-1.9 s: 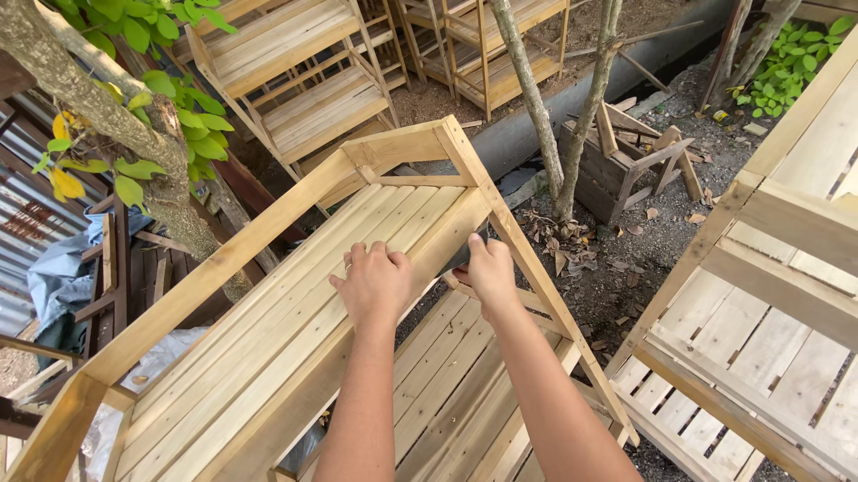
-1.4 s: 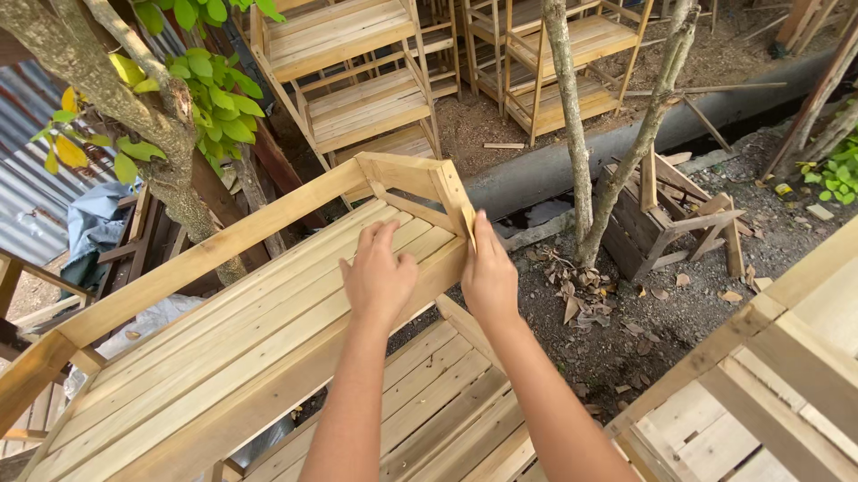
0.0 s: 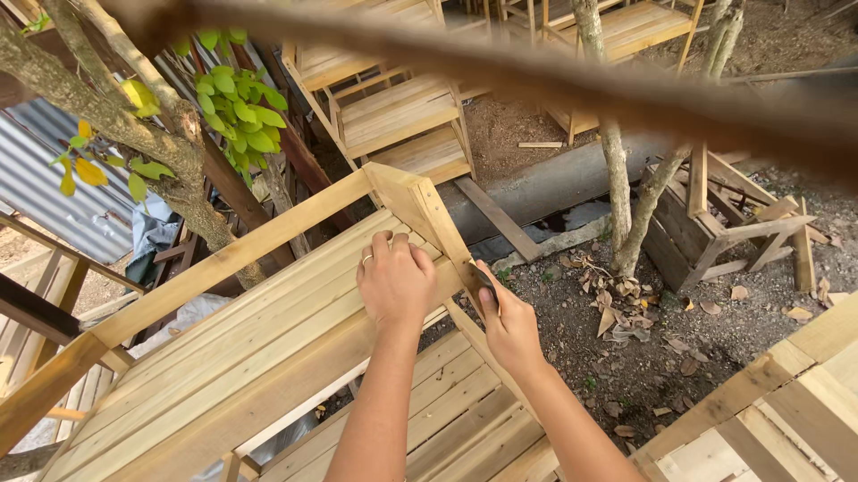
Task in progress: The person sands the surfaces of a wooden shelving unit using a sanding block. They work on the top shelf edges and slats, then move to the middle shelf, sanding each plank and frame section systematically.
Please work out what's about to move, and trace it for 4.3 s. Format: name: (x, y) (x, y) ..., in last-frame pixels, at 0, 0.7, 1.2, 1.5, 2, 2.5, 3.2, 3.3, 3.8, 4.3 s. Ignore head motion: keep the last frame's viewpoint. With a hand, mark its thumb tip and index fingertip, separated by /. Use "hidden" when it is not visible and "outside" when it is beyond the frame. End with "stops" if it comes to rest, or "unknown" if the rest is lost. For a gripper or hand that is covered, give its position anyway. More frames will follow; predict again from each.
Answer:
folded yellow and black sandpaper: (480, 287) (441, 228) (428, 198) (489, 297) (482, 288) (473, 259) (458, 259) (463, 289) (458, 265) (453, 242)
left hand: (411, 248)/(403, 236) (403, 250)/(394, 218) (408, 256)/(392, 227) (408, 262)/(393, 231) (415, 256)/(403, 233) (417, 252)/(395, 222) (414, 247)/(381, 207) (413, 249)/(380, 210) (370, 284)/(364, 274) (346, 300)/(339, 293)
right hand: (476, 278)/(475, 249) (447, 265)/(444, 227) (433, 243)/(427, 208) (483, 317)/(476, 281) (479, 313)/(471, 279) (473, 287)/(465, 255) (459, 267)/(446, 233) (455, 301)/(455, 262) (466, 300)/(463, 261) (437, 274)/(430, 237)

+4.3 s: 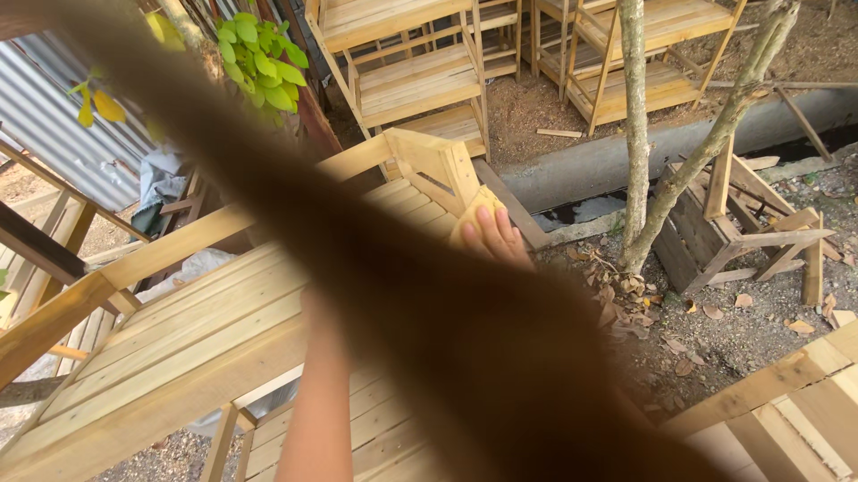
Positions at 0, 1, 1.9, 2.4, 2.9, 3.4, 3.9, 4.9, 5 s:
folded yellow and black sandpaper: (476, 214) (403, 254) (383, 267) (294, 303) (130, 400) (184, 349) (214, 322) (250, 308) (233, 313)
left hand: (359, 264)/(352, 257) (286, 297)/(288, 272) (177, 361)/(182, 346) (30, 405)/(47, 379) (65, 390)/(92, 360) (154, 371)/(162, 352) (151, 380)/(159, 357) (158, 372)/(156, 353) (157, 371)/(155, 350)
right hand: (455, 246)/(454, 207) (368, 294)/(369, 281) (373, 273)/(383, 266) (291, 321)/(310, 318) (105, 442)/(127, 409) (171, 370)/(190, 345) (219, 332)/(230, 309) (231, 324)/(238, 305) (226, 320)/(238, 304)

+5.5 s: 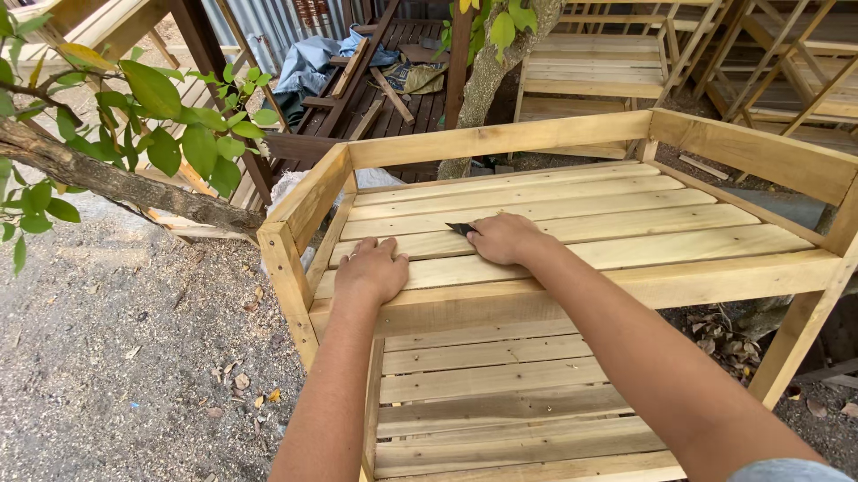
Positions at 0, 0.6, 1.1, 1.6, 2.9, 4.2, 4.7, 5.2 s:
folded yellow and black sandpaper: (465, 228) (431, 258) (402, 250) (401, 238) (492, 265) (669, 254) (549, 352) (562, 423)
left hand: (402, 255)/(390, 237) (388, 242)/(381, 223) (376, 256)/(365, 247) (370, 251)/(363, 237) (360, 247)/(362, 234) (357, 232)/(358, 217) (376, 300)/(386, 266) (473, 466)/(479, 424)
right hand: (476, 238)/(484, 237) (448, 265)/(445, 250) (409, 262)/(406, 244) (414, 247)/(417, 239) (494, 286)/(489, 268) (666, 268)/(669, 246) (548, 385)/(542, 351) (558, 439)/(544, 414)

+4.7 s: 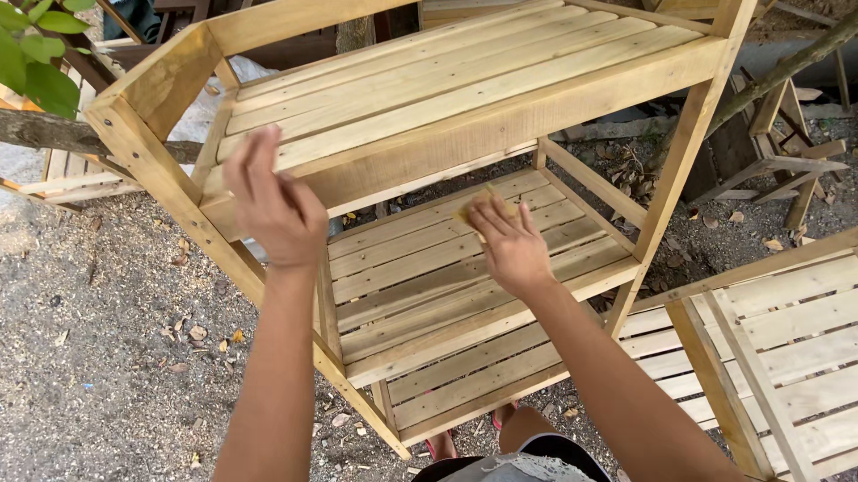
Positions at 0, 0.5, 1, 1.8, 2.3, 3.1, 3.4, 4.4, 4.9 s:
folded yellow and black sandpaper: (480, 209) (506, 277) (602, 235) (506, 284) (491, 288) (499, 248) (379, 322) (484, 297) (509, 292)
left hand: (281, 183)/(275, 136) (433, 331)/(431, 295) (429, 308)/(408, 289) (419, 309)/(403, 290) (418, 311)/(403, 291) (368, 376)/(361, 342) (358, 375)/(351, 340) (385, 345)/(392, 317) (419, 323)/(403, 299)
right hand: (484, 239)/(474, 209) (505, 290)/(490, 273) (568, 242)/(575, 224) (512, 316)/(498, 298) (502, 320)/(487, 304) (467, 264)/(468, 245) (390, 352)/(376, 339) (462, 317)/(451, 297) (488, 313)/(483, 299)

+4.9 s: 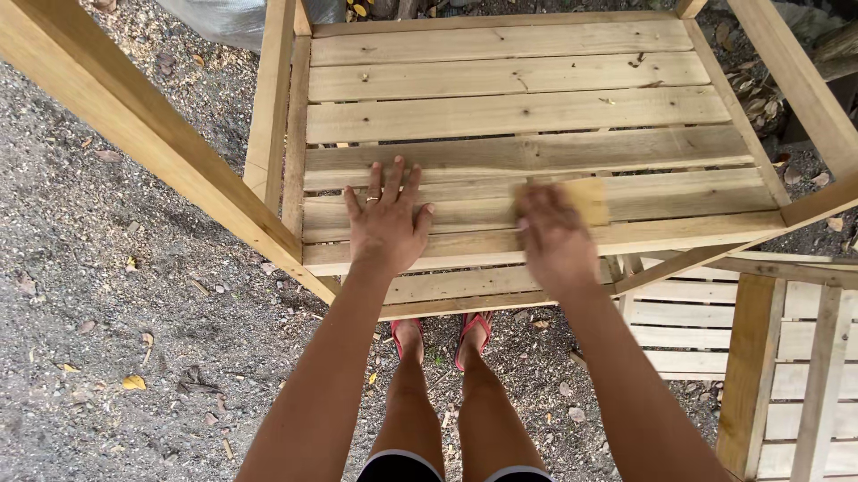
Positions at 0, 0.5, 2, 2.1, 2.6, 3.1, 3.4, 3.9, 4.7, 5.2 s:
folded yellow and black sandpaper: (570, 202) (675, 122) hidden hidden hidden hidden (311, 106) (321, 99) (336, 87) (430, 96)
left hand: (427, 206)/(413, 164) (443, 147)/(421, 112) (417, 132)/(402, 135) (427, 129)/(416, 125) (426, 128)/(401, 120) (348, 143)/(308, 124) (323, 148)/(286, 139) (331, 141)/(295, 140) (342, 141)/(305, 132) (337, 127)/(302, 111)
right hand: (527, 223)/(525, 199) (635, 116)/(635, 88) (679, 0)/outside (671, 14)/outside outside outside (331, 126)/(314, 122) (346, 80)/(337, 71) (331, 126)/(321, 111) (412, 134)/(411, 115)

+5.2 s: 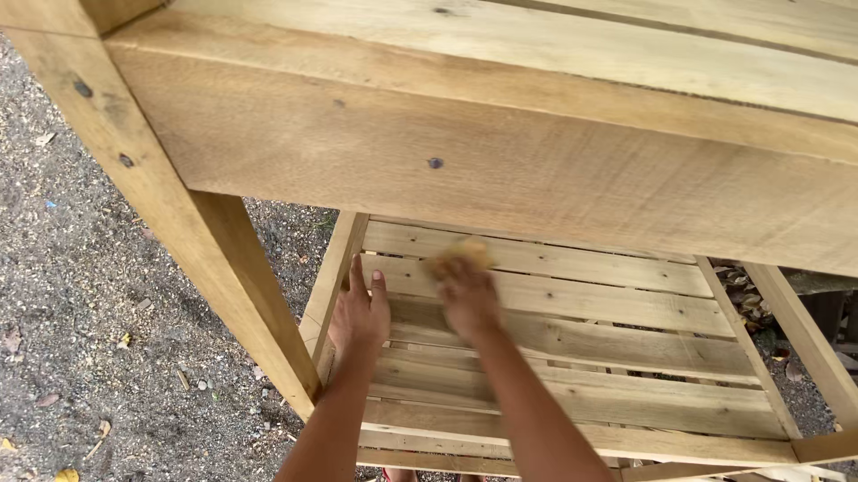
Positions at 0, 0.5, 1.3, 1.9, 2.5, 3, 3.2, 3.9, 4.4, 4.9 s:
folded yellow and black sandpaper: (463, 257) (613, 291) (371, 303) (427, 343) (633, 402) (652, 373) (718, 384) (714, 367) (714, 351) (682, 368)
left hand: (378, 274)/(350, 252) (376, 275)/(357, 253) (384, 338)/(380, 298) (428, 343)/(423, 304) (605, 368)/(599, 340) (578, 356)/(564, 321) (578, 354)/(559, 316) (592, 363)/(569, 322) stops
right hand: (442, 286)/(443, 268) (579, 292)/(582, 275) (362, 357)/(362, 317) (408, 411)/(402, 385) (590, 426)/(592, 397) (620, 392)/(613, 359) (666, 364)/(678, 336) (679, 372)/(689, 352) (687, 358)/(696, 342) (688, 381)/(693, 361)

